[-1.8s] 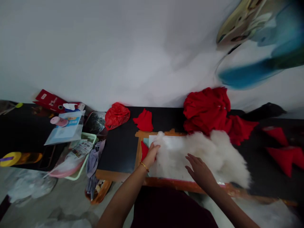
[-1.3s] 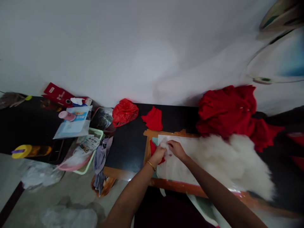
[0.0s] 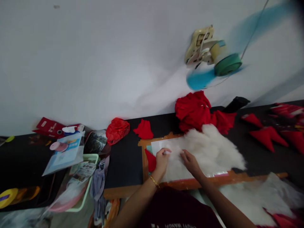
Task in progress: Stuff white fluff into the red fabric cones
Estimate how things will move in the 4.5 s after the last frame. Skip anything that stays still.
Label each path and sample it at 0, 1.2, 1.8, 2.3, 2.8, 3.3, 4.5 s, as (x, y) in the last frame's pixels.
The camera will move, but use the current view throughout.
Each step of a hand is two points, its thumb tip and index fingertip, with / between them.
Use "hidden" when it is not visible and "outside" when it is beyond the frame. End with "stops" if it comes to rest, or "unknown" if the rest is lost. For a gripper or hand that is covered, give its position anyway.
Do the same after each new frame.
left hand: (170, 155)/(170, 152) (173, 161)/(174, 156) (174, 156)/(174, 156) (171, 152)/(170, 151) (174, 154)/(172, 155) (174, 153)/(172, 154) (171, 156)/(167, 153)
right hand: (181, 153)/(179, 155) (177, 158)/(176, 157) (177, 155)/(176, 154) (177, 157)/(177, 156) (178, 160)/(173, 150) (177, 157)/(171, 153) (180, 152)/(177, 147)

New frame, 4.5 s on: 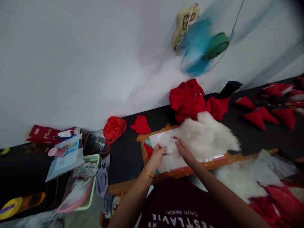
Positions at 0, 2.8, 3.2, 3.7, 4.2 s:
left hand: (168, 147)/(165, 145) (165, 143)/(165, 143) (171, 143)/(170, 138) (168, 145)/(167, 142) (166, 144)/(165, 143)
right hand: (176, 142)/(173, 138) (174, 140)/(176, 143) (172, 140)/(170, 144) (174, 147)/(171, 143) (175, 142)/(175, 144)

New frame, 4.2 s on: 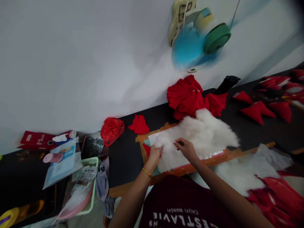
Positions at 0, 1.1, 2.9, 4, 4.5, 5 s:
tuft of white fluff: (164, 145) (168, 149) (170, 146) (175, 140) (179, 143) (176, 148)
left hand: (166, 145)/(164, 143) (171, 149)/(169, 147) (170, 144)/(170, 143) (172, 148)/(170, 141) (172, 151)/(168, 141) (172, 149)/(172, 145)
right hand: (175, 142)/(175, 144) (172, 147)/(170, 143) (176, 138)/(170, 136) unknown

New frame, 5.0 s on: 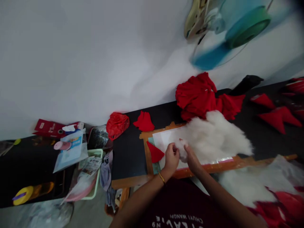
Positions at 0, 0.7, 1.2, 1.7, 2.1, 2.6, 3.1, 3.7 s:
red fabric cone: (155, 153) (155, 151) (166, 153) (168, 148) (160, 151) (155, 161) (158, 158) (154, 153)
tuft of white fluff: (181, 149) (187, 156) (172, 152) (177, 160) hidden hidden hidden (166, 158)
left hand: (177, 150)/(178, 145) (158, 160)/(160, 156) (164, 149)/(166, 148) (174, 155)/(177, 154) (157, 144)/(154, 139) (155, 150)/(153, 148) (157, 146)/(157, 147) (154, 143)/(156, 144)
right hand: (183, 145)/(179, 141) (184, 153)/(182, 150) (171, 156)/(169, 152) (172, 150)/(168, 152) (163, 156)/(157, 152) (162, 162)/(160, 164) (162, 161)/(157, 159) (166, 163)/(160, 151)

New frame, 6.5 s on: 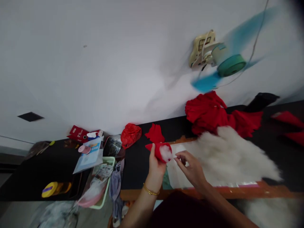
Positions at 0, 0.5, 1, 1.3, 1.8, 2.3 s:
red fabric cone: (159, 151) (163, 153) (168, 153) (170, 155) (168, 154) (169, 152)
tuft of white fluff: (166, 153) (169, 157) (171, 159) (172, 160) (173, 161) hidden
left hand: (155, 143)/(159, 144) (163, 147)/(166, 149) (172, 153)/(169, 149) (174, 156)/(173, 154) (167, 150)/(170, 153) (172, 153)/(171, 151)
right hand: (176, 158)/(175, 155) (174, 161)/(168, 158) (173, 167)/(168, 164) (175, 169)/(175, 172) (178, 168)/(171, 164) (174, 159)/(175, 163)

